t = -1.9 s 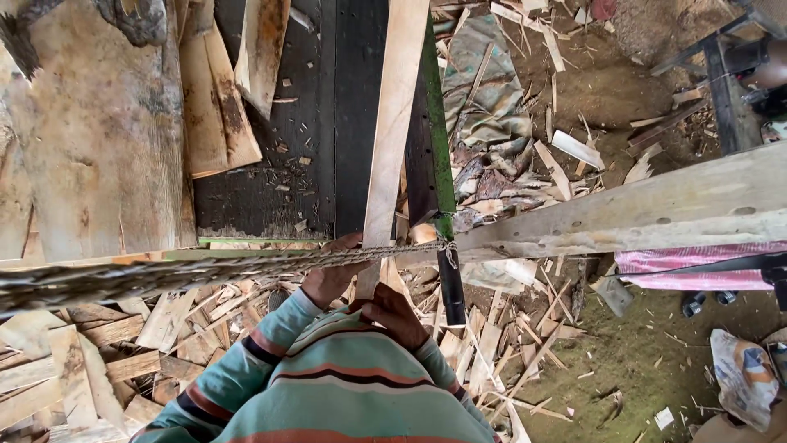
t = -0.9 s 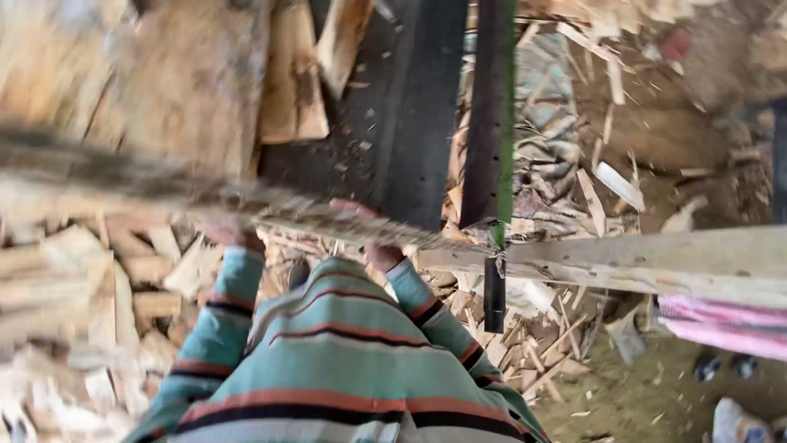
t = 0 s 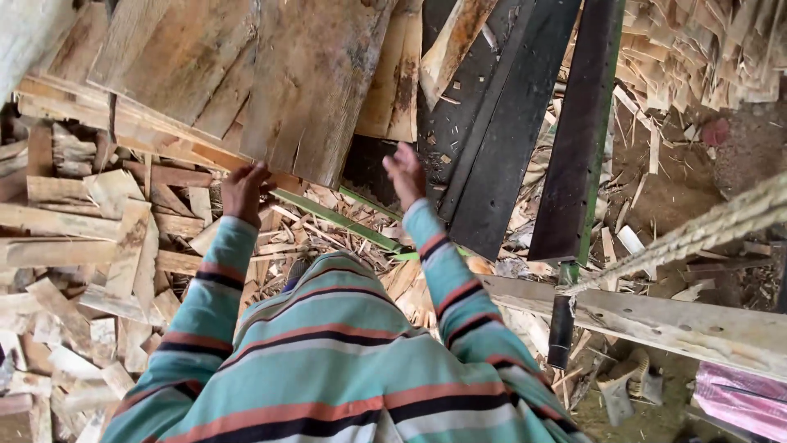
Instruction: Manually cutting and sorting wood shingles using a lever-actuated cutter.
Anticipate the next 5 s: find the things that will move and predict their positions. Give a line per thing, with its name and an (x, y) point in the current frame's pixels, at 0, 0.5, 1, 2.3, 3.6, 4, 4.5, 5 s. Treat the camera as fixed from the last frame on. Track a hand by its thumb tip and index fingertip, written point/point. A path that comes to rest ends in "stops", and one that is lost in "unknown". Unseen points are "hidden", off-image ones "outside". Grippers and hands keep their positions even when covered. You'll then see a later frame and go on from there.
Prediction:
brown-stained wood strip: (457, 43) (469, 16) (450, 100) (497, 185) (491, 192) (494, 196) (491, 201) (397, 146)
green cutter lever with blade and black handle: (585, 141) (585, 141) (585, 141) (585, 141) (555, 210) (615, 226) (576, 215) (586, 223)
left hand: (262, 164)/(265, 166) (244, 226)/(252, 221) (391, 168)/(416, 196) (500, 232)/(481, 224) (494, 226)/(489, 213) (519, 217)/(507, 214) (505, 242)/(503, 235) (477, 179)/(462, 171)
right hand: (386, 157)/(399, 142) (424, 68)/(430, 71) (454, 206)/(456, 194) (564, 295)/(546, 289) (518, 292)/(532, 287) (602, 304)/(605, 299) (503, 279)/(498, 272) (589, 286)/(567, 283)

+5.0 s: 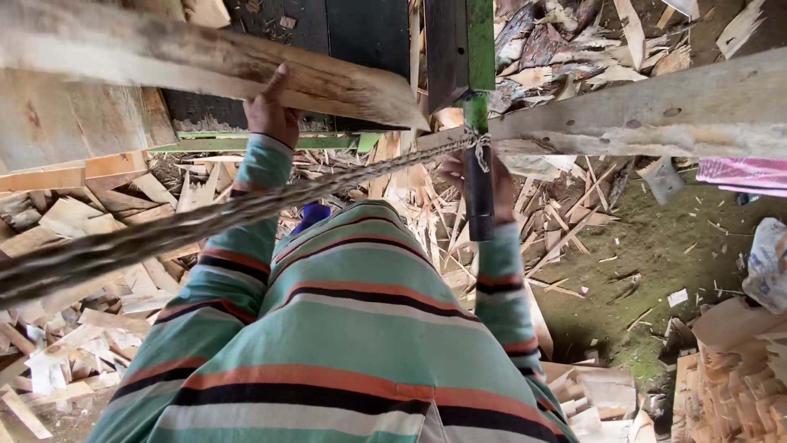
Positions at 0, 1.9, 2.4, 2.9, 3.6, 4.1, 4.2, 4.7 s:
brown-stained wood strip: (221, 64) (316, 68) (295, 59) (273, 50) (314, 62) (328, 85) (326, 84) (302, 94)
green cutter lever with blade and black handle: (465, 52) (470, 51) (464, 70) (456, 71) (462, 45) stops
left hand: (286, 66)/(274, 63) (268, 112)/(262, 89) unknown
right hand: (484, 142)/(462, 149) (459, 177)/(475, 160) (469, 185)/(487, 162) (452, 179)/(470, 161) (414, 184)/(405, 184) (351, 188)/(353, 181) (352, 188)/(350, 180) (360, 202)/(364, 212)

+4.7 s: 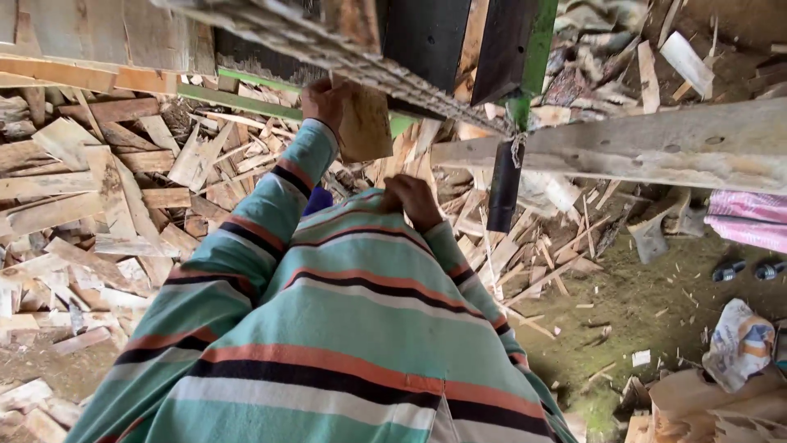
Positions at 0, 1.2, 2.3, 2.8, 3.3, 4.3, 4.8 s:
brown-stained wood strip: (357, 62) outside hidden hidden hidden hidden hidden
wide ragged veneer sheet: hidden hidden outside outside outside outside (163, 9)
left hand: (347, 86)/(348, 85) outside outside outside (6, 199)/(21, 187) outside outside
right hand: (390, 181)/(389, 192) (242, 201)/(247, 195) (57, 160)/(66, 148) outside outside (136, 133)/(142, 129) (203, 157)/(207, 153)

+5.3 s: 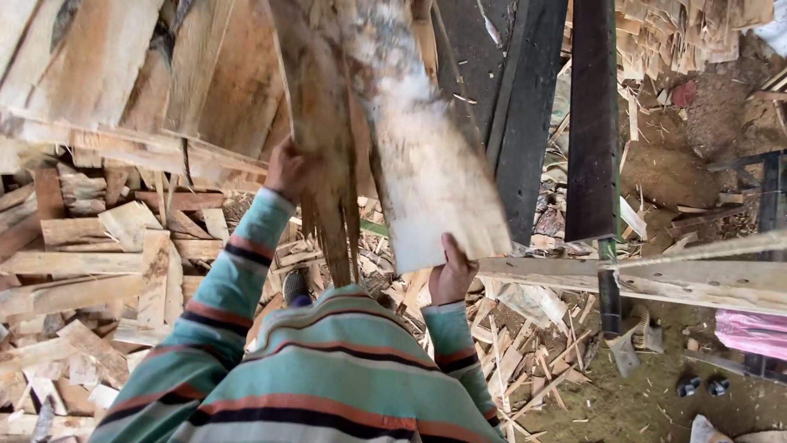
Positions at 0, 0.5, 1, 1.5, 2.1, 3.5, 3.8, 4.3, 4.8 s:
wide ragged veneer sheet: (424, 141) (512, 237) (464, 242) (504, 241) (435, 222) (423, 217) (407, 218) (398, 202) (374, 153)
long mottled veneer strip with split end: (320, 123) (407, 184) (403, 195) (507, 220) (352, 192) (319, 201) (327, 204) (279, 189) (281, 155)
left hand: (316, 157)/(317, 142) (387, 228)/(389, 207) (372, 242)/(377, 217) (469, 263)/(482, 232) (336, 247)/(337, 222) (314, 249)/(308, 234) (320, 256)/(318, 230) (258, 283)/(252, 263) (251, 257)/(256, 244)
right hand: (443, 257)/(449, 244) (479, 352)/(484, 348) (443, 361)/(445, 353) (463, 341)/(459, 343) (443, 330)/(441, 335) (453, 320)/(449, 326) (417, 330)/(408, 336) (398, 145)/(401, 114) outside

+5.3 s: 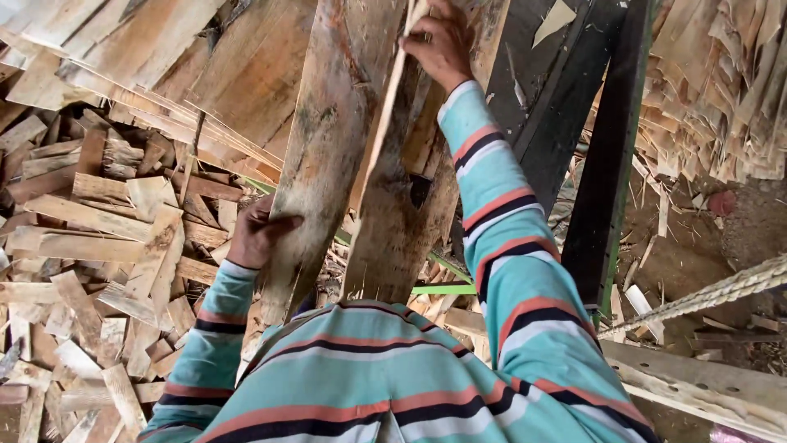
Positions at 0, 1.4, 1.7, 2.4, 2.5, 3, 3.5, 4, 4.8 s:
green cutter lever with blade and black handle: (610, 160) (610, 160) (610, 160) (610, 160) (610, 160) (610, 160) (610, 160) (610, 160) (631, 243)
wide ragged veneer sheet: (412, 160) (467, 151) (484, 133) (378, 130) (354, 130) stops
long mottled veneer strip with split end: (326, 135) (267, 171) (277, 169) (197, 108) (233, 99) (476, 145) (542, 204) (504, 196) (486, 191)
left hand: (298, 222)/(300, 208) (179, 280)/(202, 259) (167, 299)/(178, 274) (198, 201)/(187, 166) (227, 196)/(217, 163) (431, 200)/(440, 176) (486, 253)/(493, 235) (439, 286)/(442, 264) (428, 272)/(422, 252)
right hand: (395, 39)/(409, 36) (482, 103)/(485, 115) (506, 100)/(510, 110) unknown

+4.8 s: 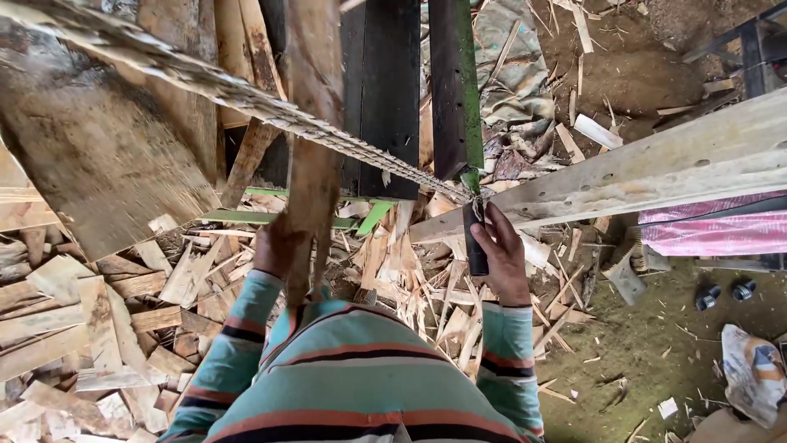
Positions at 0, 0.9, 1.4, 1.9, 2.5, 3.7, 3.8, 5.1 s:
green cutter lever with blade and black handle: (456, 92) (454, 98) (466, 98) (476, 94) (470, 103) (474, 104) (472, 104) (466, 109)
long mottled veneer strip with split end: (315, 123) (266, 156) (378, 130) (391, 114) (396, 112) (362, 96) (363, 90) (390, 139)
left hand: (306, 235)/(292, 219) (222, 270)/(217, 252) (356, 240)/(356, 227) (382, 198)/(375, 189) (385, 168)/(383, 165) (347, 195)/(351, 179) (344, 189)/(346, 181) (381, 213)/(376, 193)
right hand: (477, 227)/(489, 203) (472, 222)/(479, 199) (467, 224)/(472, 205) (470, 227)/(479, 198) (456, 231)/(471, 208) (456, 227)/(466, 219) (456, 228)/(466, 220) (476, 223)/(479, 207)

